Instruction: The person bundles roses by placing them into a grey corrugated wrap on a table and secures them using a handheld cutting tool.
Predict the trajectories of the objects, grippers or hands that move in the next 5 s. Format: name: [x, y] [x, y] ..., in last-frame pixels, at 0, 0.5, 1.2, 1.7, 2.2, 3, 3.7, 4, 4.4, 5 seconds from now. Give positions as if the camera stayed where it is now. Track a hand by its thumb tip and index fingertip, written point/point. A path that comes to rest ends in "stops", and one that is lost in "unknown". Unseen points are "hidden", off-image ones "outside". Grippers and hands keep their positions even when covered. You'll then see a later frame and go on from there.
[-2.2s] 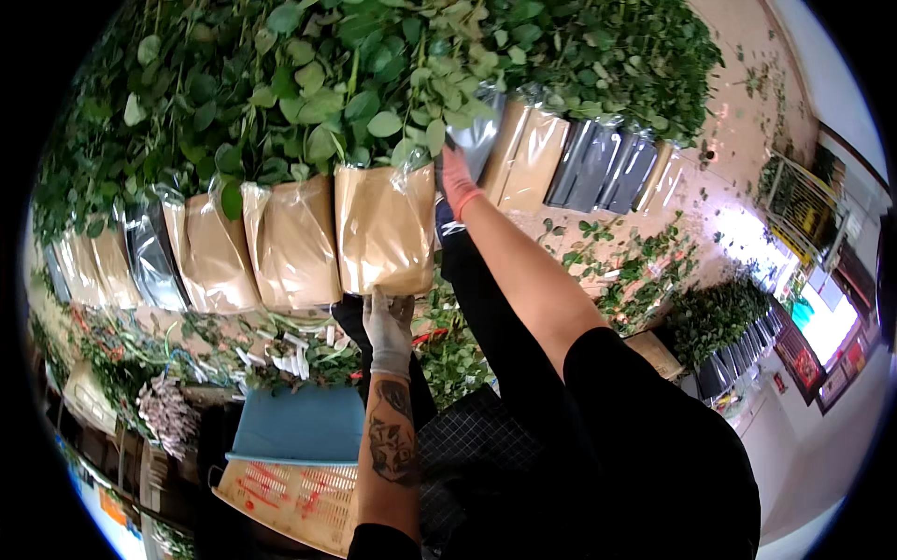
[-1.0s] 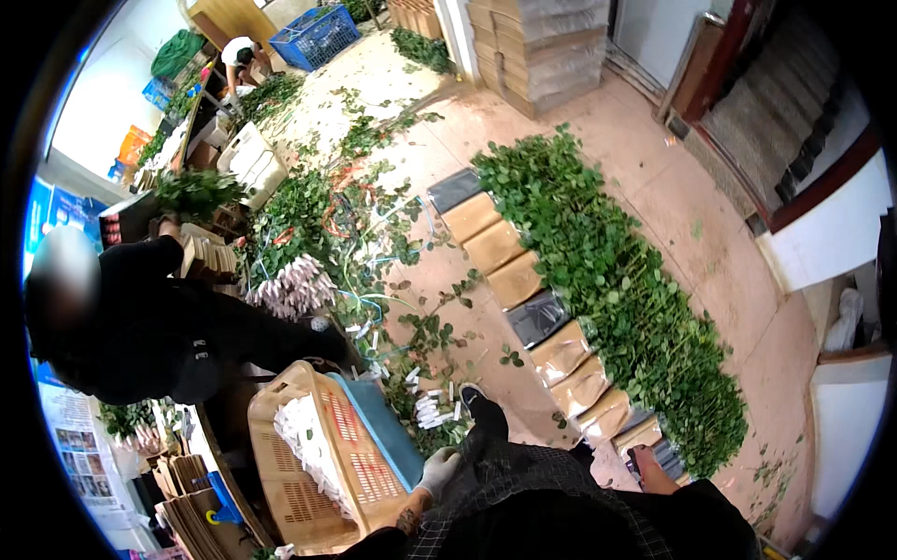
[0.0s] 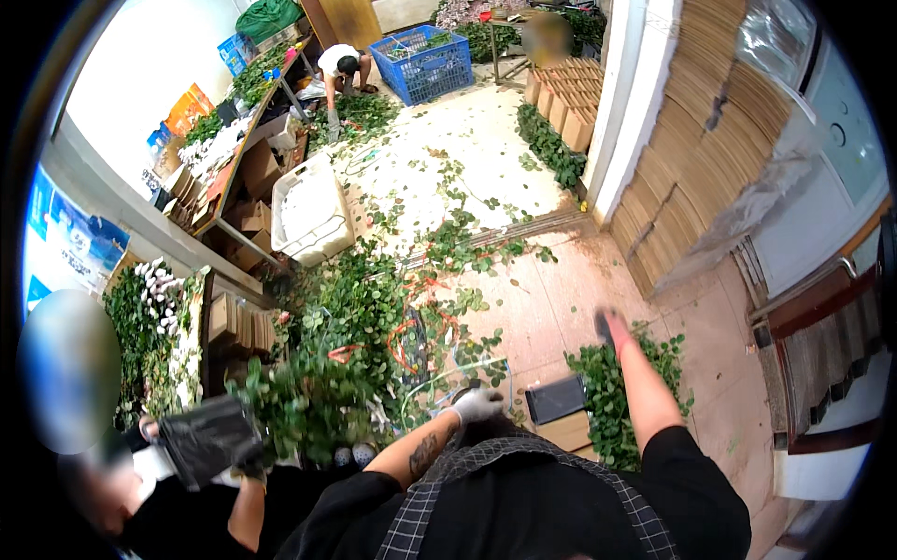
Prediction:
left hand: [499, 404]/[499, 400] [389, 288]/[386, 293] [405, 184]/[405, 195] [362, 134]/[362, 141] [347, 141]/[347, 150] [253, 121]/[253, 124] [233, 119]/[234, 121] stops
right hand: [601, 313]/[596, 317] [577, 264]/[575, 272] [517, 78]/[520, 86] [466, 117]/[472, 122] [401, 82]/[402, 83] [291, 91]/[291, 94] [236, 110]/[235, 114] [246, 118]/[245, 120] stops

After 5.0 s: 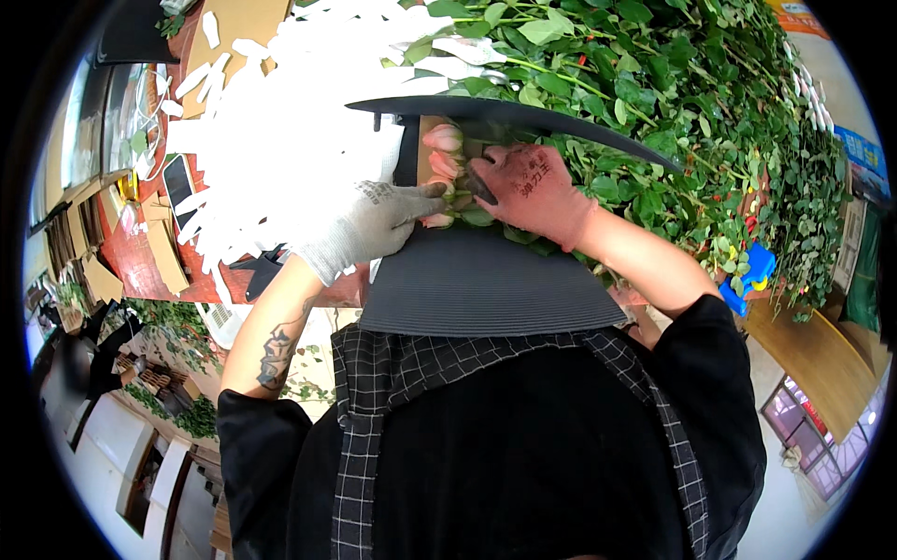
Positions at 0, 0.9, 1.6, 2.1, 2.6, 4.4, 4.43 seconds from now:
white foam bud sleeve: hidden hidden hidden hidden hidden [432, 163] [411, 154]
left hand: [412, 214]/[441, 197] [425, 207]/[445, 183] [416, 197]/[446, 162] [408, 193]/[435, 153] [415, 194]/[442, 159] [393, 158]/[391, 162] [367, 150]/[371, 158]
right hand: [480, 204]/[473, 177] [476, 154]/[466, 125] [521, 28]/outside unknown

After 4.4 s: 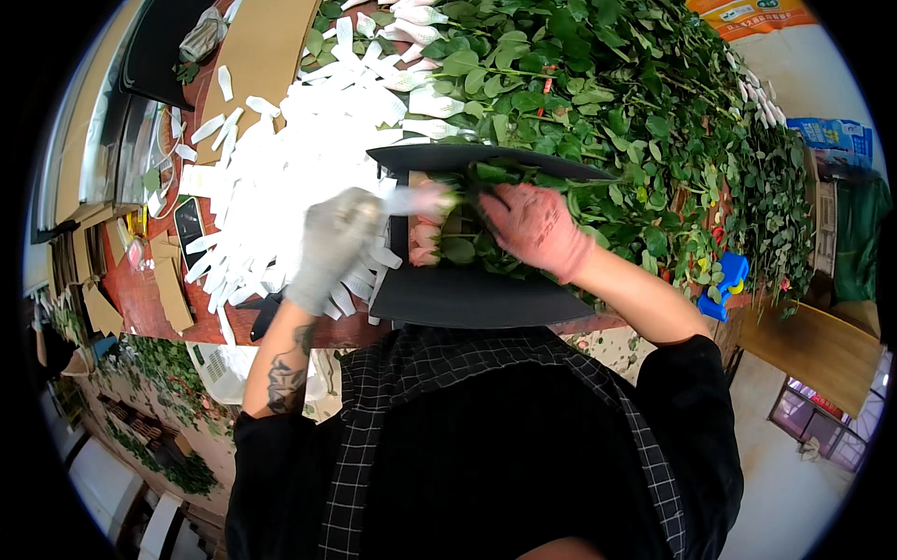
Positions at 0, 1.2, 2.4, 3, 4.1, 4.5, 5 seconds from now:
long-stemmed pink rose: [505, 204] [480, 183] [488, 184] [487, 186] hidden hidden hidden
left hand: [369, 197]/[371, 206] [444, 256]/[441, 208] [422, 198]/[425, 190] [426, 208]/[427, 200] [408, 235]/[414, 205] [331, 339]/[317, 322] [290, 307]/[284, 298]
right hand: [501, 219]/[482, 191] [470, 194]/[452, 181] [460, 226]/[457, 214] [455, 223]/[450, 210] [475, 265]/[455, 236] [627, 388]/[607, 329] [346, 421]/[353, 386]

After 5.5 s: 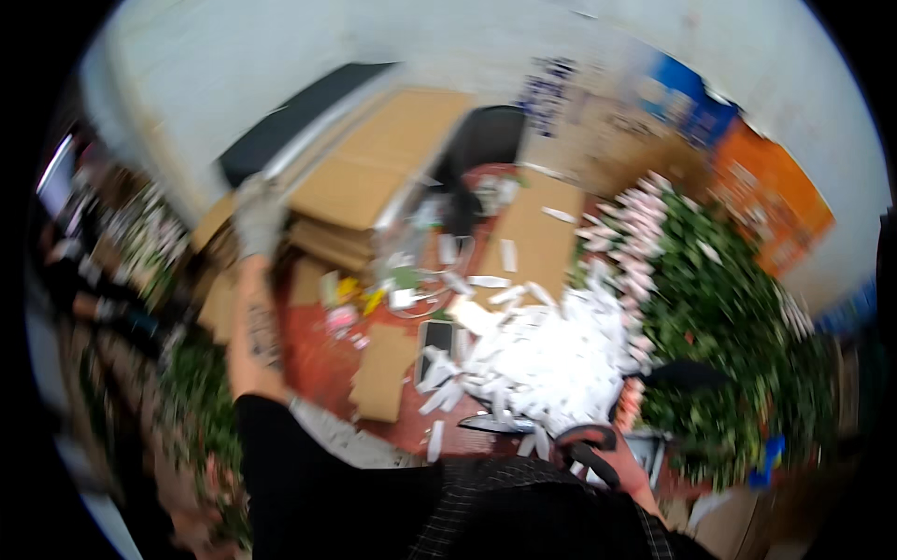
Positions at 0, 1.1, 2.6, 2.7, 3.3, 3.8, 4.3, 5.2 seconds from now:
grey corrugated sheet: hidden [468, 145] [687, 365] [682, 368] [665, 378] [668, 377] [661, 380] [657, 366]
left hand: [281, 193]/[275, 181] [467, 196]/[436, 195] [659, 376]/[641, 373] [634, 390]/[619, 383] [613, 408]/[594, 424] [620, 404]/[604, 420] [603, 413]/[590, 426] [606, 422]/[590, 427]
right hand: [570, 449]/[559, 446] [449, 184]/[448, 187] [734, 367]/[729, 352] [705, 389]/[707, 367] [679, 411]/[680, 396] [696, 392]/[695, 386] [638, 434]/[628, 415] [627, 439]/[613, 426]

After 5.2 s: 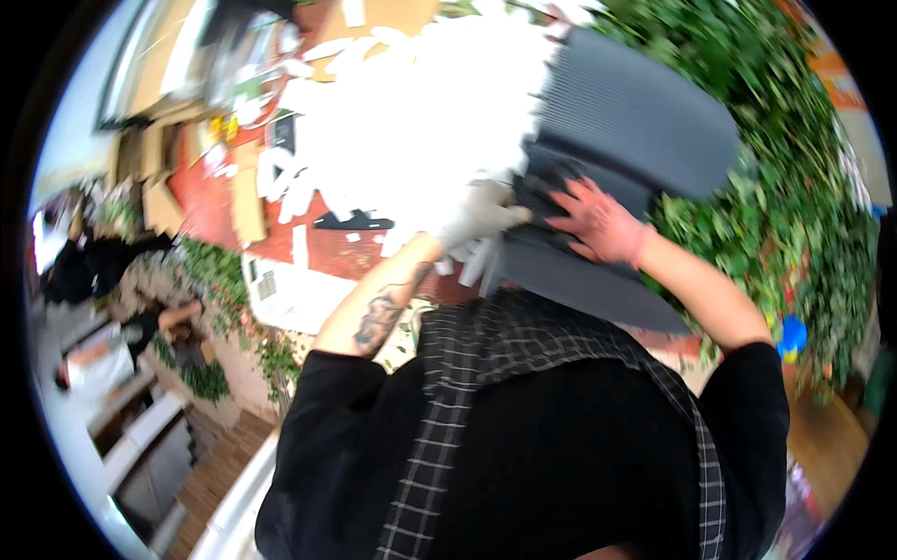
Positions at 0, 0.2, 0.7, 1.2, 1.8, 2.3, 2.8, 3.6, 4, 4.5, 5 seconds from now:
black plier stapler: [353, 221] [353, 221] [353, 221] [380, 217] [323, 181] [204, 216] [200, 189] stops
left hand: [527, 214]/[506, 217] [514, 216]/[501, 219] [315, 243]/[303, 230] [367, 199]/[369, 190] [351, 184]/[320, 154] [206, 193]/[217, 187] [228, 187]/[207, 186] [351, 321]/[335, 311] [358, 353]/[352, 348] [349, 374]/[350, 371] [350, 389]/[353, 386]
right hand: [572, 246]/[551, 220] [580, 247]/[564, 207] [679, 273]/[660, 217] [671, 384]/[660, 354] [648, 387]/[644, 382] [406, 344]/[397, 330] [269, 318]/[284, 306] [271, 543]/[217, 517] [276, 511]/[233, 479] [233, 497]/[200, 471] [324, 307]/[323, 310]

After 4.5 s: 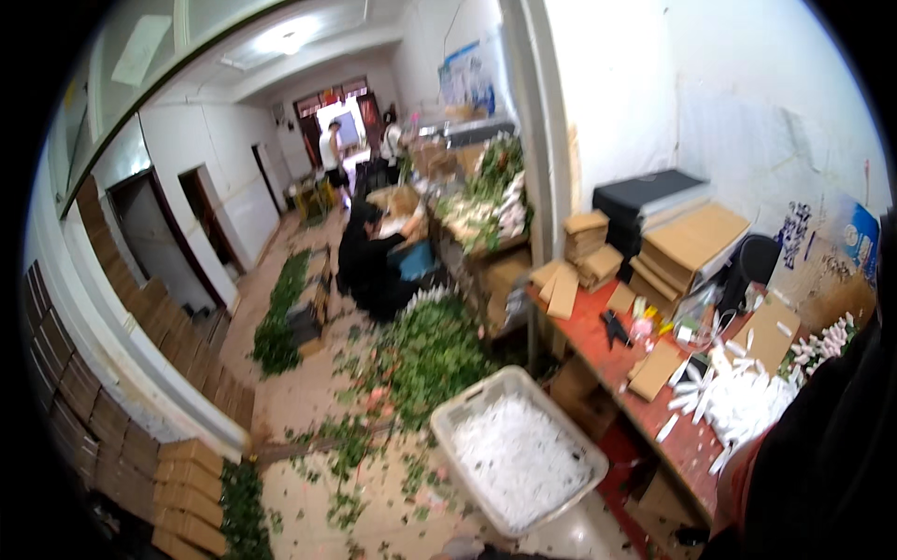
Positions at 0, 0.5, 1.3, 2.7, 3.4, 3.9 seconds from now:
white plastic basket of foam sleeves: [519, 451] [519, 451] [525, 454] [607, 492] stops
left hand: [465, 535]/[460, 533] [431, 541]/[426, 542] outside [607, 362]/[599, 359] stops
right hand: [616, 479]/[623, 422] [583, 477]/[574, 479] [565, 511]/[574, 517] [749, 435]/[771, 425] [727, 439]/[747, 430] [718, 485]/[740, 477]

